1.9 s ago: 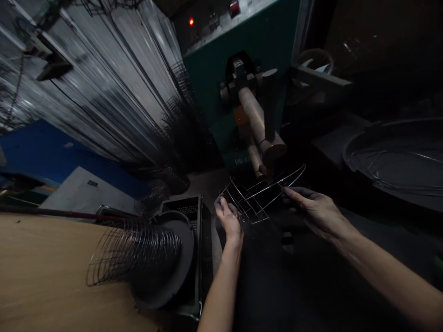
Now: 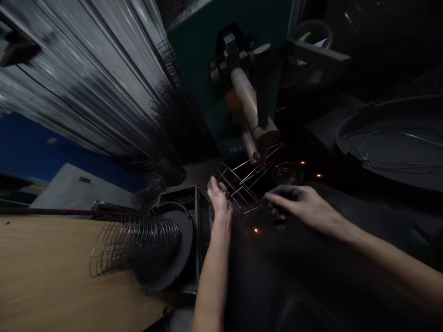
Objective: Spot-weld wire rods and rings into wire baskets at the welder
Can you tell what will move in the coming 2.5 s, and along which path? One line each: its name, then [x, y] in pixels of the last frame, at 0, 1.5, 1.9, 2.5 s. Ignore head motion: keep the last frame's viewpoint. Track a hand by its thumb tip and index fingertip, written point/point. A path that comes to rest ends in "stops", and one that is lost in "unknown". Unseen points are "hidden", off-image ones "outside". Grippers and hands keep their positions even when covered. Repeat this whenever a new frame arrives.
curved wire basket frame: [246, 183] [273, 194] [254, 186] [247, 187]
left hand: [212, 175]/[218, 181] [236, 194]/[240, 197] [219, 191]/[226, 196] [214, 189]/[222, 195]

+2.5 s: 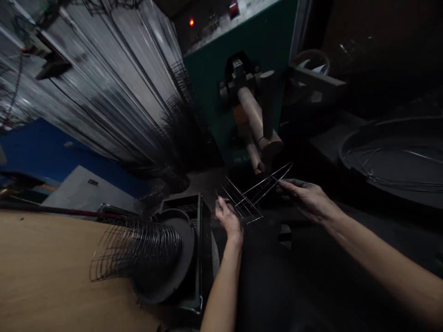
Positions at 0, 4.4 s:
curved wire basket frame: [252, 196] [253, 218]
left hand: [219, 196]/[226, 203] [197, 223]/[210, 223]
right hand: [276, 182]/[278, 182] [289, 237]/[284, 191]

